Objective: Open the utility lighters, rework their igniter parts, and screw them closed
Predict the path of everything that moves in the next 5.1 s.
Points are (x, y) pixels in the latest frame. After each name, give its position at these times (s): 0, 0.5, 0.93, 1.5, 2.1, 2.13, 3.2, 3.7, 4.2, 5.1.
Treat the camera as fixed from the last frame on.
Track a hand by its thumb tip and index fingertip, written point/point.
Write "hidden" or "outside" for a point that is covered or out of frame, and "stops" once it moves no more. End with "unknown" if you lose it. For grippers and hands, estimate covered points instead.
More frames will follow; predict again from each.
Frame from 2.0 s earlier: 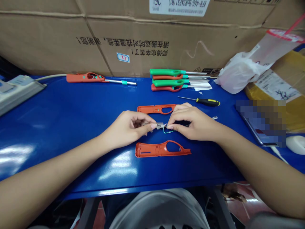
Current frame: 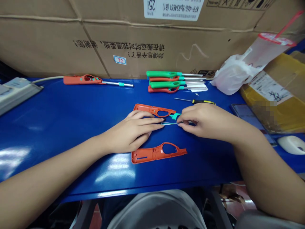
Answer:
orange lighter shell half: (157, 153) (157, 153) (157, 153) (157, 153) (157, 153) (157, 153) (154, 136) (151, 133) stops
clear lighter gas tank: hidden hidden hidden (141, 124) (149, 129) (150, 129) (146, 127) (142, 121) (144, 125) (142, 124)
metal nozzle tube with wired igniter: (190, 123) (191, 124) (189, 126) (188, 125) (187, 122) (187, 122) (192, 122) (192, 125) (191, 128) (189, 130)
left hand: (150, 132)/(165, 128) (150, 132)/(166, 125) (151, 132)/(164, 123) (147, 125)/(152, 120) (151, 130)/(155, 128) (151, 130)/(154, 128) (144, 143)/(146, 137) (146, 143)/(145, 128) (146, 143)/(144, 132) (144, 138)/(143, 134)
right hand: (181, 124)/(180, 129) (181, 126)/(178, 130) (185, 130)/(182, 131) (177, 129)/(174, 132) (164, 129)/(164, 131) (165, 129)/(164, 131) (182, 125)/(181, 126) (182, 128)/(180, 128) (179, 134)/(177, 132) (182, 139)/(179, 146)

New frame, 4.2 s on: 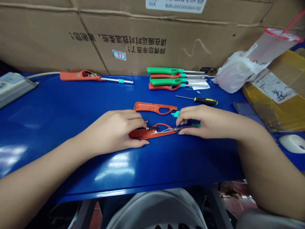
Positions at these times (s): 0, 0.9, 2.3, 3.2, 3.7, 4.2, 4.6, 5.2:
orange lighter shell half: (152, 132) (151, 132) (150, 131) (149, 130) (150, 130) (150, 130) (144, 129) (150, 132)
metal nozzle tube with wired igniter: (193, 126) (191, 129) (182, 129) stops
turquoise plastic trigger: (176, 114) (176, 114) hidden hidden (175, 115) (166, 117) (159, 124) (159, 123)
left hand: (148, 141)/(145, 130) (145, 137)/(144, 132) (146, 127)/(149, 129) (144, 128)/(148, 129) (144, 127)/(148, 129) (145, 127)/(148, 129) (154, 130)/(156, 122) (150, 127)/(152, 123)
right hand: (181, 133)/(178, 130) (184, 137)/(180, 144) (167, 130)/(165, 131) (167, 129)/(166, 133) (180, 115)/(178, 112) (170, 115)/(172, 117) (159, 126)/(162, 123) (168, 126)/(165, 130)

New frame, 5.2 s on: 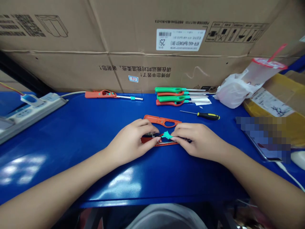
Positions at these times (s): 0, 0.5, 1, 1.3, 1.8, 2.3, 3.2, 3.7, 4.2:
right hand: (174, 138)/(172, 142) (174, 140)/(174, 146) (174, 142)/(174, 147) (173, 142)/(173, 145) (173, 141)/(173, 145) (172, 141)/(172, 145) (176, 138)/(175, 144) (174, 139)/(176, 145) (179, 146)/(176, 147)

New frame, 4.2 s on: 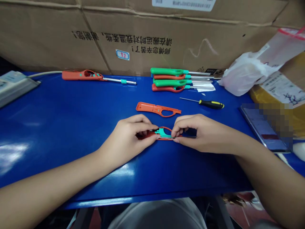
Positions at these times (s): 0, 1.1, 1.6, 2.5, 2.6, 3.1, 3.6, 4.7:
orange lighter shell half: (156, 135) (154, 135) (156, 136) (153, 135) (153, 134) (153, 135) (149, 134) (156, 130)
metal nozzle tube with wired igniter: (191, 136) (190, 137) (190, 137) (185, 141) (185, 141) (185, 141) hidden hidden
left hand: (158, 136)/(160, 129) (160, 138)/(163, 131) (155, 131)/(165, 128) (154, 126)/(159, 125) (154, 126)/(159, 124) (152, 132)/(159, 132) (152, 136)/(158, 129) (152, 140)/(158, 132)
right hand: (177, 139)/(174, 140) (174, 139)/(176, 141) (175, 137)/(174, 141) (173, 132)/(173, 136) (174, 133)/(173, 135) (172, 135)/(171, 141) (169, 135)/(169, 139) (171, 133)/(169, 136)

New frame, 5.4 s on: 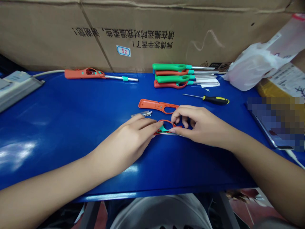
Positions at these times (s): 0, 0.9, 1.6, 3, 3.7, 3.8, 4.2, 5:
metal nozzle tube with wired igniter: hidden hidden hidden (195, 124) (193, 124) (194, 124) (191, 130) (193, 128)
left hand: (156, 135)/(165, 124) (156, 127)/(165, 122) (160, 129)/(163, 125) (157, 128)/(164, 122) (158, 129)/(165, 122) (159, 130)/(164, 123) (159, 140)/(165, 136) (162, 134)/(162, 136)
right hand: (172, 131)/(173, 125) (171, 132)/(171, 126) (179, 135)/(181, 125) (181, 128)/(184, 131) (174, 130)/(180, 132) (177, 130)/(182, 131) (175, 134)/(175, 134) (170, 134)/(174, 136)

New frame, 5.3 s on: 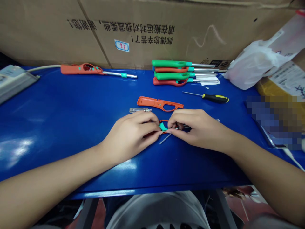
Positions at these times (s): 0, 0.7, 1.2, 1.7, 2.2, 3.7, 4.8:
orange lighter shell half: (160, 128) (158, 129) (158, 128) (154, 128) (151, 129) (154, 125) (156, 125)
clear lighter gas tank: (140, 110) (140, 110) (140, 110) (140, 110) (139, 111) (147, 125) (148, 126)
left hand: (161, 132)/(160, 134) (161, 139)/(163, 137) (161, 138)/(162, 138) (161, 130)/(160, 128) (141, 114)/(142, 109) (154, 127)/(159, 125) (154, 128)/(159, 126)
right hand: (169, 130)/(171, 132) (172, 130)/(171, 131) (172, 128)/(171, 130) (171, 129)/(171, 131) (169, 137)/(166, 136) (168, 127)/(161, 128) (168, 127)/(168, 130)

